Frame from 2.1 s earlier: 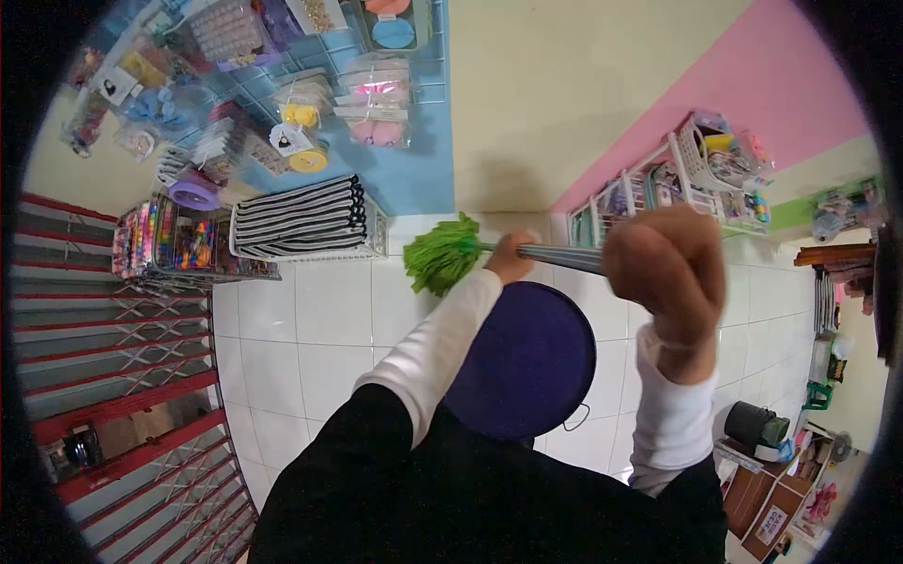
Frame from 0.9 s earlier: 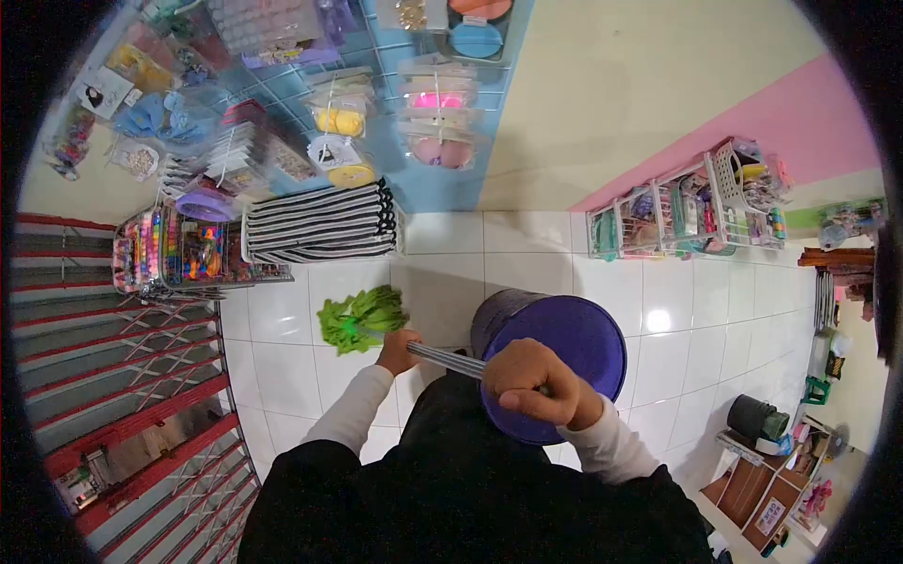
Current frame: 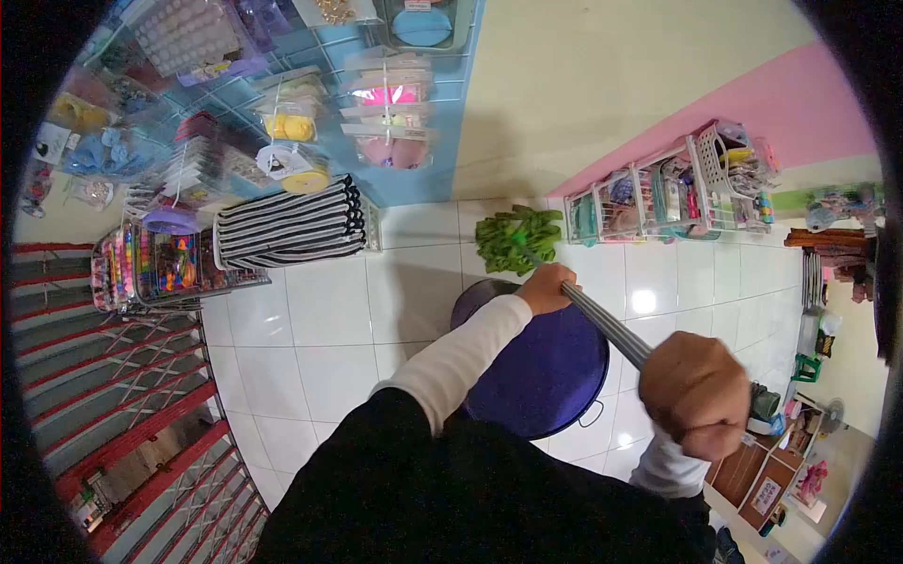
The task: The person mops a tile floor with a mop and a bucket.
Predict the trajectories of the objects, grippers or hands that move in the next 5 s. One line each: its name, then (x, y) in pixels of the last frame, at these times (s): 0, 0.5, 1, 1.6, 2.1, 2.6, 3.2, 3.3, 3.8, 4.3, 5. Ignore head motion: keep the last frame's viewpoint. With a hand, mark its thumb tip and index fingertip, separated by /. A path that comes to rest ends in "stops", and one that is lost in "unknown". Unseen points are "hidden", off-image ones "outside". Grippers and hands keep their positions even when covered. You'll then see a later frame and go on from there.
green mop with grey metal handle: (567, 289) (404, 356) (561, 277) (509, 276) (404, 394) (425, 444) (418, 487) (420, 425) (404, 390) (405, 283) (462, 154)
left hand: (579, 290)/(563, 293) (418, 360)/(408, 359) (569, 279)/(561, 282) (521, 275)/(509, 278) (420, 389)/(409, 391) (435, 437)/(428, 429) (430, 476)/(427, 472) (416, 466)/(410, 459) (422, 433)/(414, 435) (441, 315)/(438, 331) (508, 155)/(481, 161)
right hand: (689, 452)/(688, 428) (509, 426)/(541, 413) (701, 417)/(706, 404) (576, 490)/(600, 457) outside/(473, 541) outside outside outside (585, 422)/(587, 419) (629, 417)/(631, 415) (618, 413)/(620, 408)

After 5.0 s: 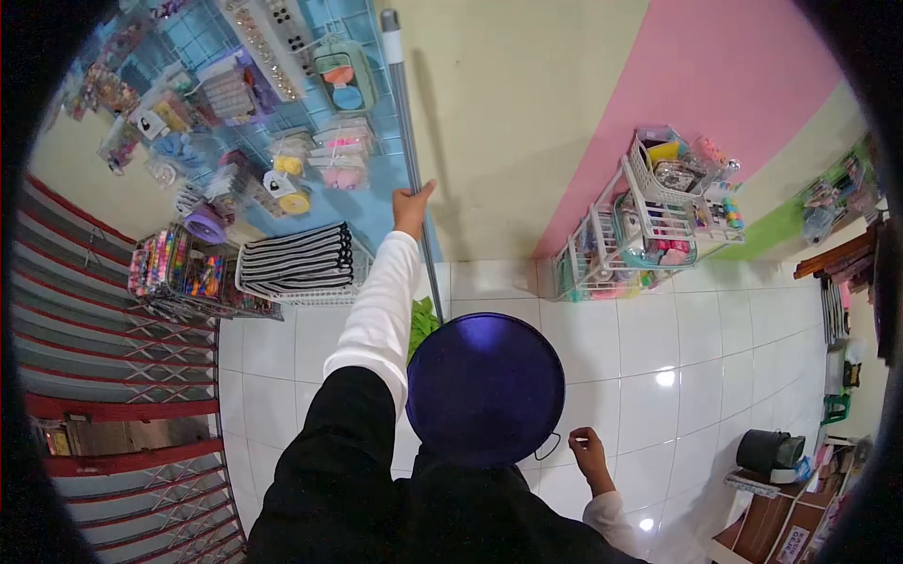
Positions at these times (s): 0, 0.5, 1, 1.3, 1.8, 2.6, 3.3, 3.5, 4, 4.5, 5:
green mop with grey metal handle: (418, 197) (435, 222) stops
large purple lidded bucket: (485, 389) (485, 389) (485, 389) (485, 389) (483, 389) (475, 401) (352, 486) (312, 516) (245, 545) (211, 547) (213, 548)
left hand: (432, 184)/(417, 193) (401, 187)/(396, 188) (408, 339)/(416, 349) (409, 332)/(413, 334) (383, 331)/(406, 336) (399, 373)/(401, 376) (300, 546)/(305, 537) outside outside outside outside
right hand: (571, 439)/(574, 435) (571, 443)/(573, 438) (561, 425)/(554, 432) (552, 439)/(545, 440) (555, 443)/(552, 443) (548, 433)/(548, 437) (378, 443)/(385, 444) (299, 470)/(306, 473) (201, 512)/(208, 513) (159, 521)/(164, 523) (169, 530)/(173, 529)

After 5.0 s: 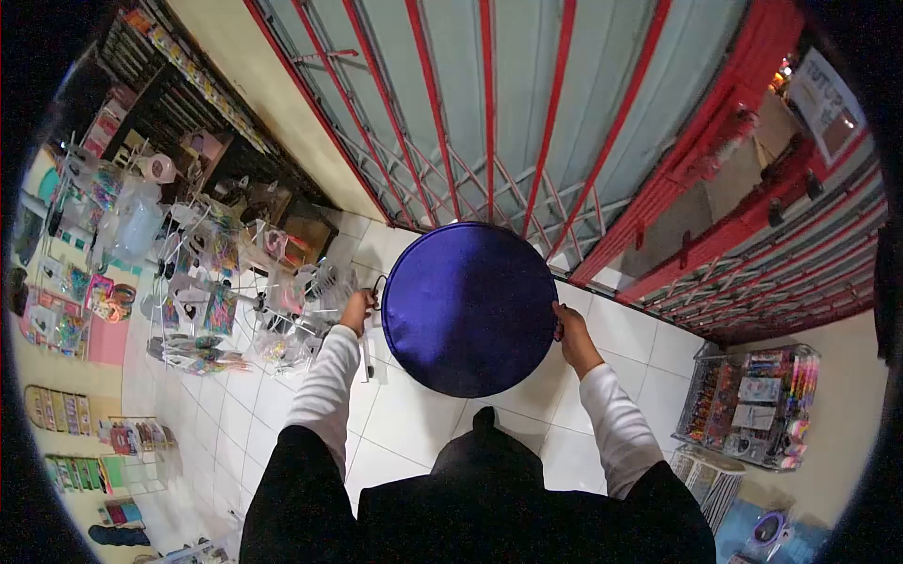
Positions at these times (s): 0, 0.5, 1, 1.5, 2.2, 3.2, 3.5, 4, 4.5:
large purple lidded bucket: (468, 310) (456, 278) (460, 281) (472, 274) stops
left hand: (373, 298)/(378, 294) (369, 269)/(376, 269) (379, 266)/(383, 270) (382, 313)/(360, 297) (408, 518)/(394, 499) (376, 515)/(375, 504) (387, 519)/(385, 510) outside outside
right hand: (555, 302)/(554, 312) (524, 250)/(526, 258) (527, 253)/(525, 258) (548, 335)/(555, 325) (605, 547)/(606, 544) outside outside outside outside

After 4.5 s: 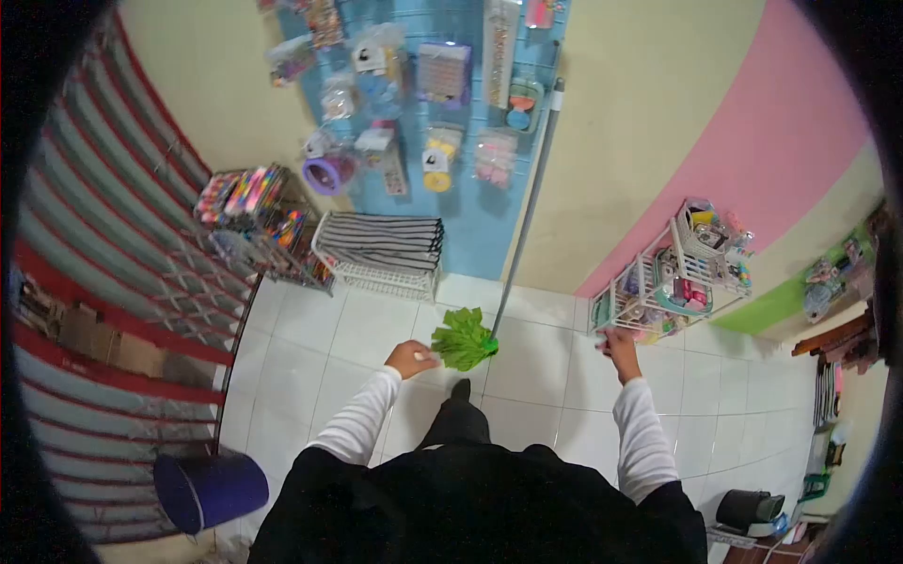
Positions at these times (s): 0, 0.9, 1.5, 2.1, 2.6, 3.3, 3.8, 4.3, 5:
green mop with grey metal handle: (525, 233) (549, 284) (620, 354) (570, 325) (511, 317) (598, 344) (580, 336) (497, 342) (622, 375)
left hand: (434, 365)/(427, 357) (551, 237)/(544, 236) (648, 299)/(638, 294) (590, 284)/(585, 280) (545, 282)/(541, 277) (625, 302)/(621, 298) (601, 292)/(598, 290) (531, 312)/(529, 307) (627, 348)/(621, 347)
right hand: (608, 328)/(599, 335) (549, 161)/(559, 151) (792, 242)/(784, 257) (690, 216)/(690, 234) (648, 232)/(655, 248) (712, 249)/(720, 259) (695, 212)/(700, 231) (643, 252)/(652, 260) (719, 296)/(724, 304)

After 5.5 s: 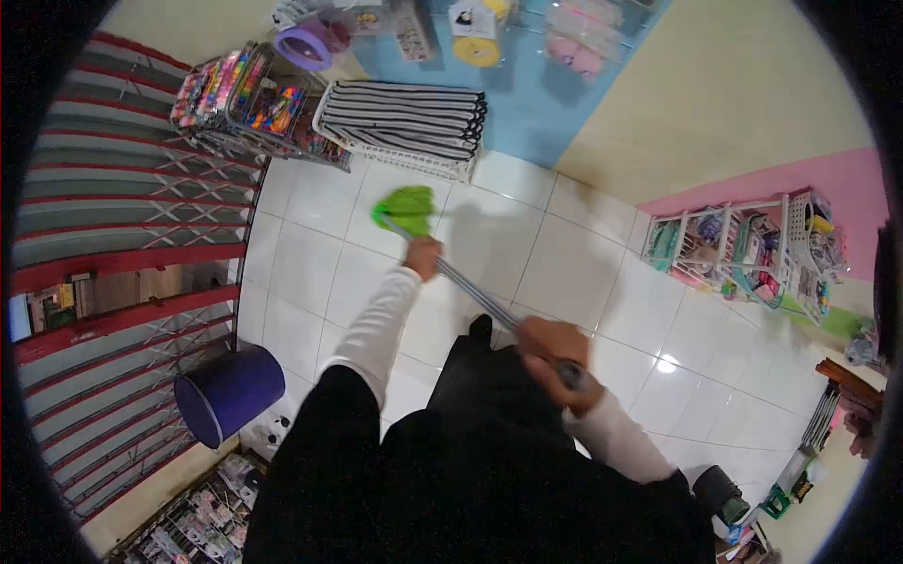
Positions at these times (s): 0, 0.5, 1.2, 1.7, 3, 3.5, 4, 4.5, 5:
green mop with grey metal handle: (440, 264) (454, 306) (660, 458) (476, 441) (592, 516) (413, 469) (354, 424) (552, 515) (501, 496)
left hand: (450, 271)/(449, 260) (464, 304)/(472, 293) (654, 442)/(648, 433) (492, 417)/(490, 410) (606, 487)/(595, 478) (444, 436)/(442, 432) (381, 396)/(380, 388) (571, 479)/(560, 471) (531, 456)/(522, 450)
right hand: (531, 360)/(541, 363) (531, 389)/(535, 397) (659, 546)/(671, 546) outside outside outside (370, 524)/(377, 527) outside outside

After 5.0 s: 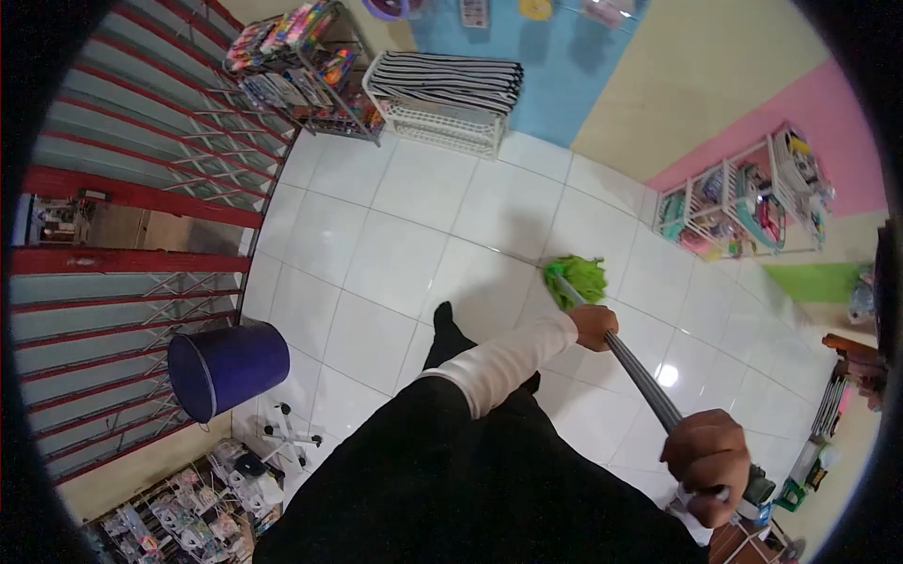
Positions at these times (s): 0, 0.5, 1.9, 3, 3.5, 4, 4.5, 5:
green mop with grey metal handle: (610, 338) (378, 183) (625, 333) (402, 223) (684, 348) (696, 357) (426, 295) (394, 306)
left hand: (607, 344)/(596, 339) (405, 215)/(408, 207) (619, 355)/(604, 344) (415, 244)/(414, 242) (665, 366)/(655, 359) (675, 375)/(668, 369) (444, 312)/(447, 307) (411, 315)/(414, 307)
right hand: (682, 504)/(687, 482) (383, 217)/(395, 222) (704, 481)/(713, 462) (504, 224)/(510, 247) (772, 453)/(774, 453) (783, 481)/(772, 467) (505, 408)/(518, 404) (437, 405)/(453, 401)

